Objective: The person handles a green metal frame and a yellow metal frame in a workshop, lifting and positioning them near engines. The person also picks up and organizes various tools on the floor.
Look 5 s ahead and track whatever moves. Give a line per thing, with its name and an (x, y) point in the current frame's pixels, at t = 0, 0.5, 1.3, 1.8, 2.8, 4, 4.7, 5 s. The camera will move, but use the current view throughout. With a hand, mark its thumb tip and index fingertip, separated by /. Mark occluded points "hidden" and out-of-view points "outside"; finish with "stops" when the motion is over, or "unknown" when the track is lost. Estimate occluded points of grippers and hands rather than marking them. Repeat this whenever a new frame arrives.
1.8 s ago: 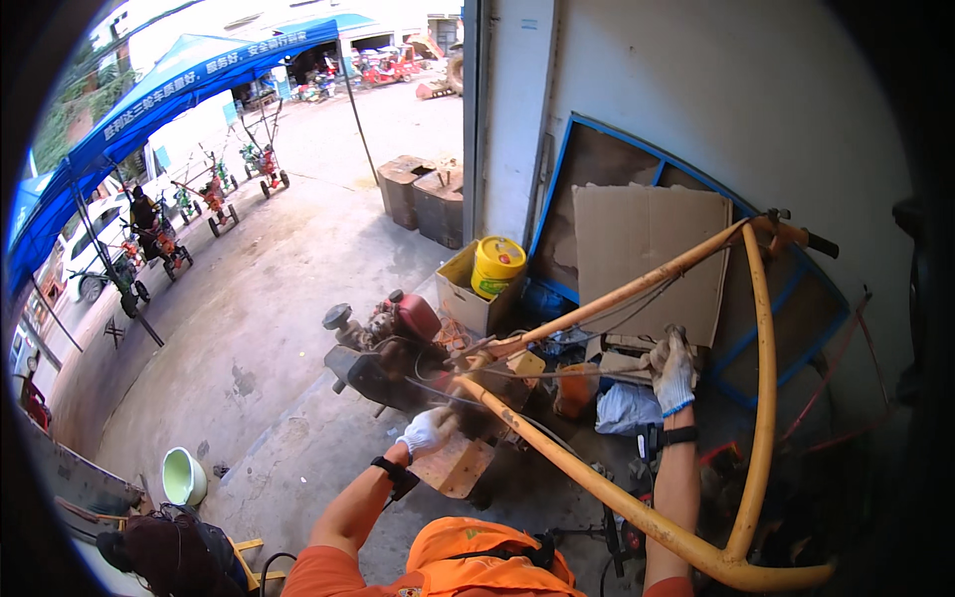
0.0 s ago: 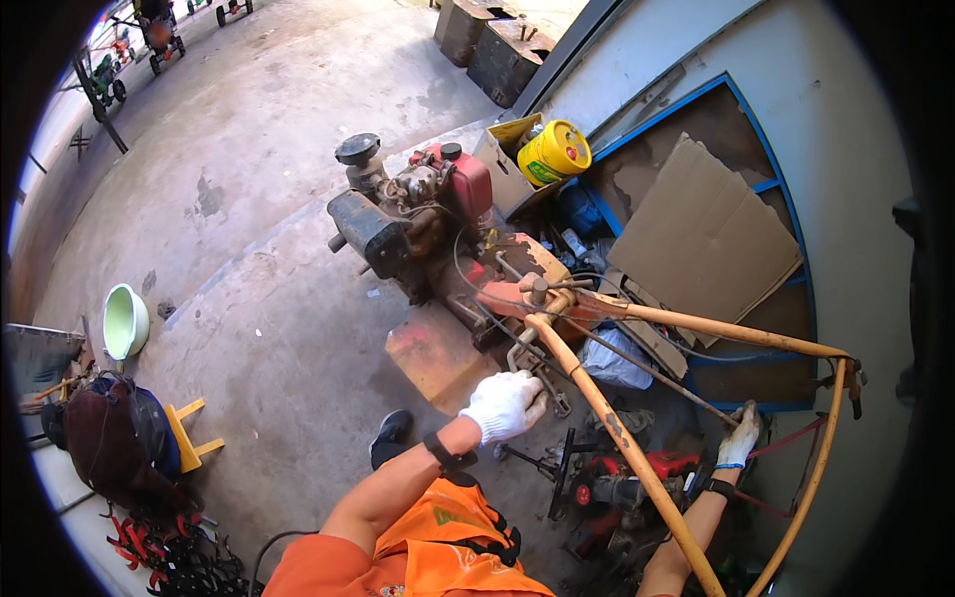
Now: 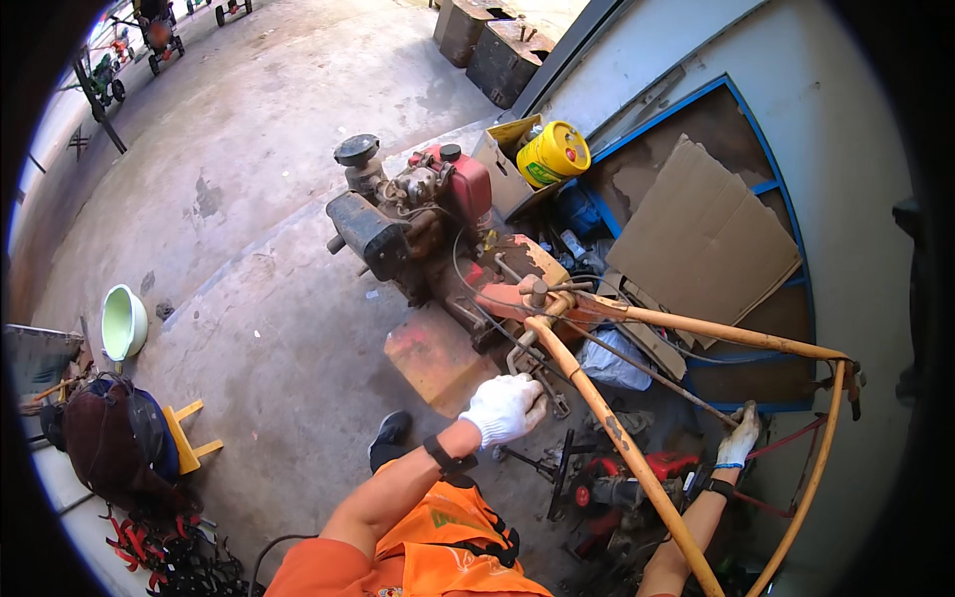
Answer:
tiller with yellow handlebar frame: (530, 318) (545, 324) (568, 352) (574, 355) (559, 346) (518, 292) (527, 294) (530, 297)
left hand: (543, 400)/(532, 399) (523, 389)/(517, 387) (513, 357)/(503, 358) (507, 359)/(496, 361) (511, 350)/(507, 348) outside outside outside
right hand: (751, 403)/(746, 403) (732, 412)/(730, 406) (728, 395)/(719, 392) (732, 395)/(726, 385) (705, 402)/(705, 393) (703, 393)/(711, 385) (711, 399)/(719, 391) (715, 398)/(724, 388)

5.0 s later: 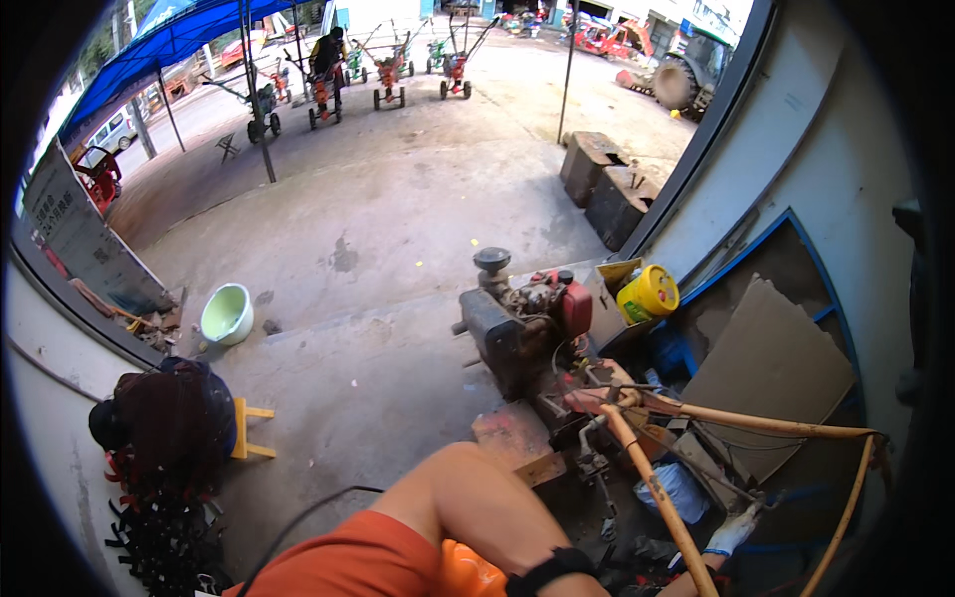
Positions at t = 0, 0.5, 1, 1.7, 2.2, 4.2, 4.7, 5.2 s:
tiller with yellow handlebar frame: (607, 407) (600, 408) (596, 410) (596, 415) (596, 408) (601, 383) (595, 387) (595, 387)
left hand: outside (576, 451)/(587, 413) (590, 472)/(589, 459) (595, 470)/(588, 465) (591, 467)/(584, 463) (593, 459)/(589, 464) (570, 438)/(576, 436) outside
right hand: (756, 507)/(766, 498) (732, 533)/(735, 513) (721, 586)/(711, 575) outside/(698, 591) outside/(697, 590) (569, 582)/(564, 582) (231, 523)/(224, 521) outside

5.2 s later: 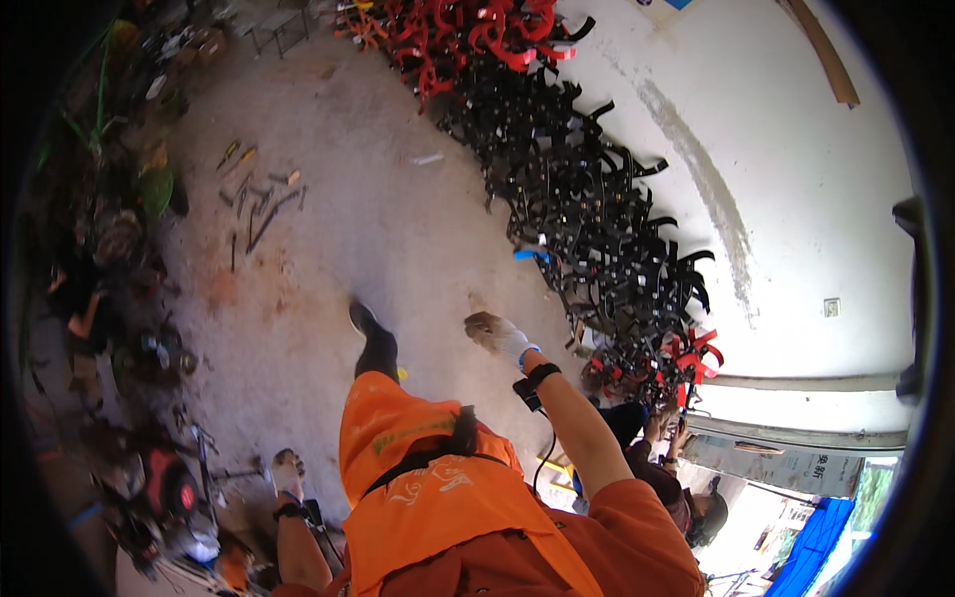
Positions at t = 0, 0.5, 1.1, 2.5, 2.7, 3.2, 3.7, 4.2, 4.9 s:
left hand: (291, 454)/(290, 454) (235, 209)/(239, 213) (231, 167)/(235, 172) (216, 75)/(219, 75) (201, 71)/(204, 73) (182, 65)/(184, 70) (206, 53)/(208, 55) (212, 30)/(215, 32) (229, 27)/(232, 29)
right hand: (477, 340)/(472, 332) (481, 319)/(479, 325) (356, 8)/(354, 15) outside outside outside outside outside (208, 1)/(212, 3)

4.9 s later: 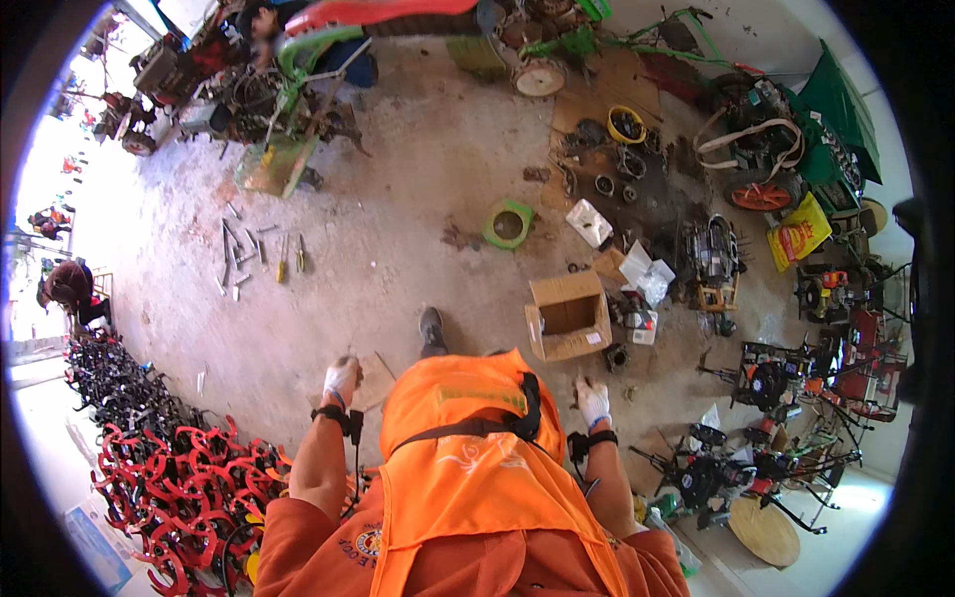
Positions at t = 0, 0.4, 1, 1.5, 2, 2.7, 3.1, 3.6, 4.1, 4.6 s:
left hand: (355, 357)/(359, 360) (368, 389)/(372, 389) (459, 477)/(461, 475) (426, 452)/(428, 450) stops
right hand: (577, 378)/(576, 383) (593, 398)/(589, 398) (609, 345)/(612, 351) (614, 361)/(613, 360) (604, 358)/(606, 360) (609, 367)/(607, 367) (599, 350)/(596, 352) stops

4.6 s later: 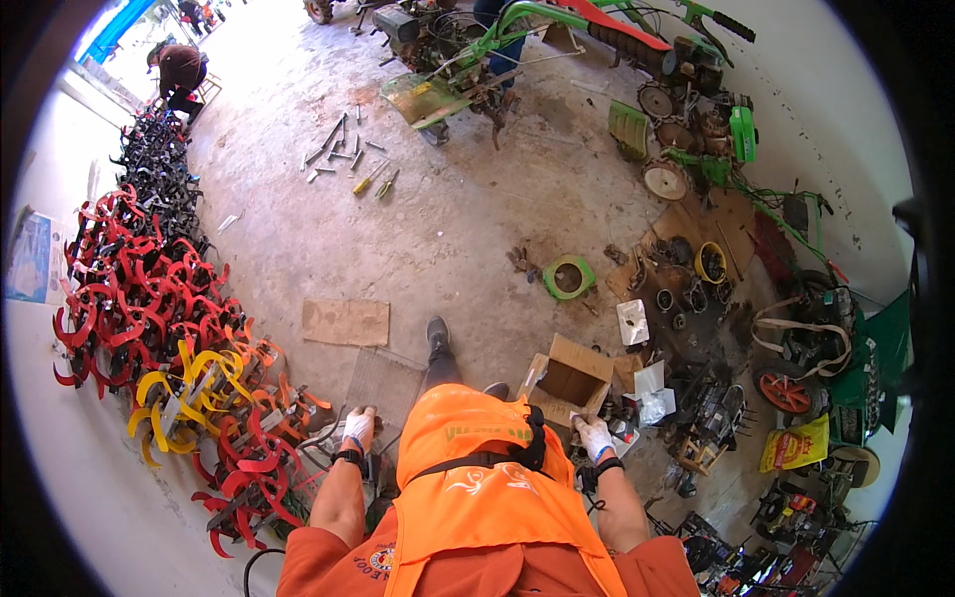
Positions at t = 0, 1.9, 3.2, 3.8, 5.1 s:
right hand: (576, 418)/(575, 420) (575, 421)/(572, 425) (571, 426)/(568, 428) (574, 433)/(568, 432) (572, 438)/(573, 446)

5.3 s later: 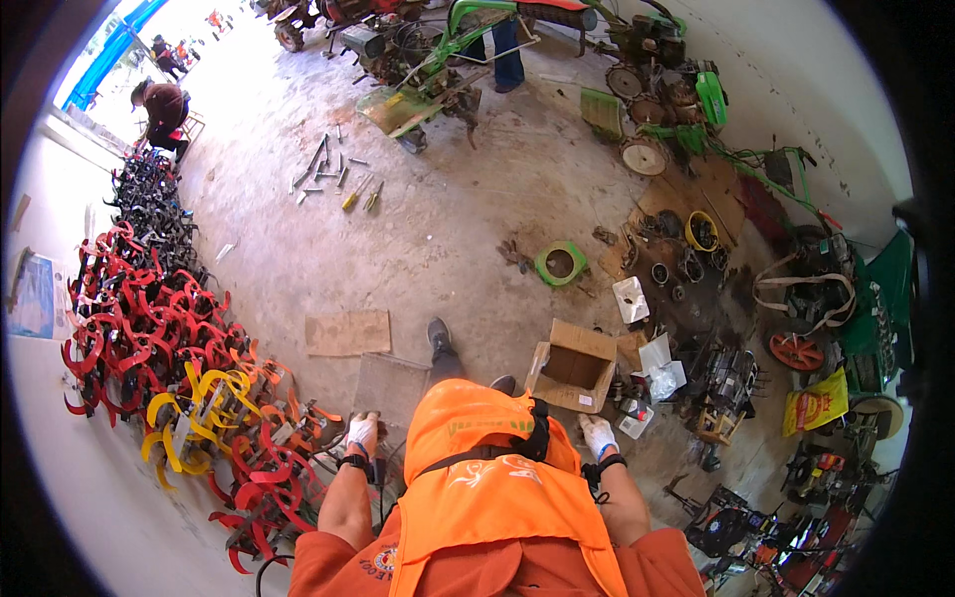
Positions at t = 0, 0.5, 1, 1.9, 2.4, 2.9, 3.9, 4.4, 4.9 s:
left hand: (374, 412)/(379, 412) (379, 413)/(384, 415) (379, 411)/(384, 413) (373, 418)/(378, 421) (376, 410)/(381, 413) (360, 338)/(365, 342) (371, 355)/(376, 360) (362, 376)/(367, 380) (365, 335)/(371, 339)
right hand: (583, 413)/(583, 420) (578, 414)/(580, 416) (576, 415)/(574, 418) (647, 172)/(663, 141) (575, 31)/(600, 6) (585, 41)/(592, 14) (599, 386)/(608, 377) (547, 444)/(550, 444) (580, 390)/(581, 391)

